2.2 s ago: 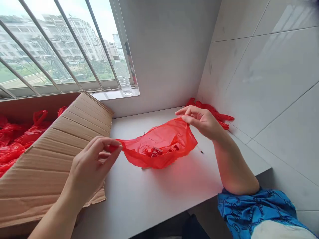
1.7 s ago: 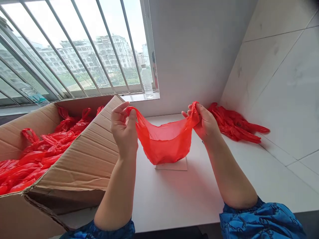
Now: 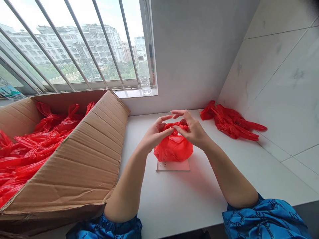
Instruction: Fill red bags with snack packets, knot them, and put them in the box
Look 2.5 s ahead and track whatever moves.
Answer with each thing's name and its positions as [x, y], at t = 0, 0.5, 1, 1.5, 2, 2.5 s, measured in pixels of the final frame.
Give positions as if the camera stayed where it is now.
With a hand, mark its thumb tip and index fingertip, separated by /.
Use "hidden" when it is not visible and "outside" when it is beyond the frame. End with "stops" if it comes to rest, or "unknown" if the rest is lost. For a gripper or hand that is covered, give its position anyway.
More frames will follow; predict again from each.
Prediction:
red plastic bag of snacks: [173, 146] [172, 145] [171, 146] [175, 151] [173, 154] [172, 154]
left hand: [174, 129]/[174, 118] [168, 121]/[171, 117] [152, 121]/[150, 119] [172, 144]/[171, 144] [169, 149]/[168, 143] [169, 149]/[170, 144]
right hand: [175, 127]/[172, 114] [183, 126]/[182, 127] [195, 146]/[199, 151] [177, 151]/[172, 137] [171, 153]/[170, 141] [171, 154]/[169, 144]

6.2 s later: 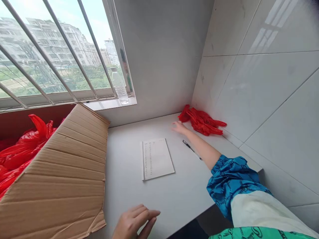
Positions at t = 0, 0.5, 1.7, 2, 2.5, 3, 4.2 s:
red plastic bag of snacks: [185, 115] [183, 116] [155, 164] [156, 162] [156, 162] [158, 163] [157, 166]
right hand: [172, 128]/[173, 124] [178, 116]/[179, 117] [158, 165]/[158, 162] [161, 156]/[161, 158] [157, 160]/[153, 152] [158, 159]/[155, 154] [162, 152]/[163, 155]

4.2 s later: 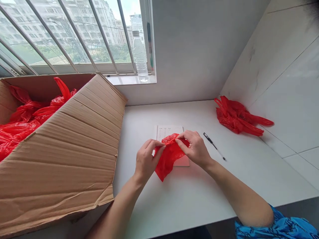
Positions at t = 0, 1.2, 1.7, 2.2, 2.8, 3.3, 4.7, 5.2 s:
red plastic bag of snacks: [169, 153] [177, 148] [187, 169] [181, 158] [177, 158] [176, 155] stops
left hand: [162, 147]/[163, 147] [154, 151]/[159, 150] [172, 177]/[178, 168] [171, 152]/[163, 156] [169, 168]/[168, 150] [172, 165]/[170, 149] [165, 147]/[163, 147] [167, 150]/[166, 144]
right hand: [179, 139]/[179, 142] [225, 129]/[235, 111] unknown

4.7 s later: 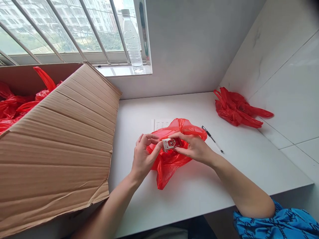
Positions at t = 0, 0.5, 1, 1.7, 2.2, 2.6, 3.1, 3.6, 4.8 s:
red and white snack packet: [170, 143] [170, 142] [168, 149] [168, 150] [165, 154] [171, 149] [172, 148] [172, 148] [170, 144]
left hand: [161, 143]/[160, 143] [163, 146]/[162, 140] [164, 146]/[163, 138] [164, 145]/[161, 134] [164, 147]/[163, 137] [166, 148]/[166, 140] [165, 149]/[168, 139] [167, 150]/[167, 137] [164, 155]/[167, 144]
right hand: [176, 148]/[169, 139] [177, 137]/[172, 129] [174, 142]/[169, 135] [173, 143]/[168, 136] [170, 154]/[164, 144] [173, 142]/[172, 142] [174, 142]/[173, 141] [171, 144]/[169, 148] [178, 145]/[174, 144]

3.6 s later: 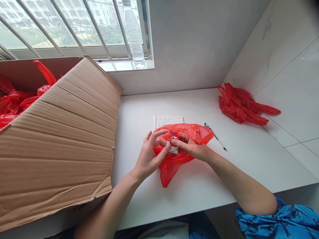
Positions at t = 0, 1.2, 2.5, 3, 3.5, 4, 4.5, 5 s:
left hand: [169, 147]/[169, 134] [165, 152]/[169, 141] [170, 150]/[168, 151] [172, 152]/[176, 147] [173, 154]/[178, 152] [170, 148]/[172, 140] [167, 146]/[171, 138] [165, 145]/[170, 143]
right hand: [173, 140]/[171, 144] [179, 141]/[176, 140] [187, 138]/[185, 139] [182, 140]/[181, 142] [186, 143]/[189, 145] [181, 140]/[188, 144] [180, 139]/[182, 144] [178, 141]/[184, 147]

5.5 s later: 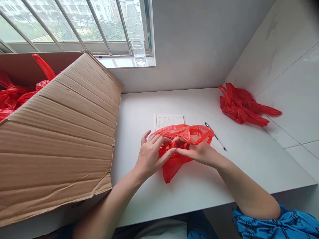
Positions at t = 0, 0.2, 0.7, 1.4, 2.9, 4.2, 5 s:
red plastic bag of snacks: [177, 146] [177, 146] [177, 146] [177, 146] [180, 153] [199, 152] [176, 154]
left hand: [174, 149]/[171, 146] [170, 146]/[168, 148] [166, 142]/[166, 147] [168, 143]/[168, 148] [164, 153]/[167, 150] [208, 104]/[200, 72] [162, 116]/[166, 109]
right hand: [176, 150]/[175, 149] [175, 150]/[174, 148] [175, 144]/[178, 151] [173, 144]/[178, 152] [213, 161]/[216, 161] [185, 109]/[174, 101] [176, 126]/[175, 130]

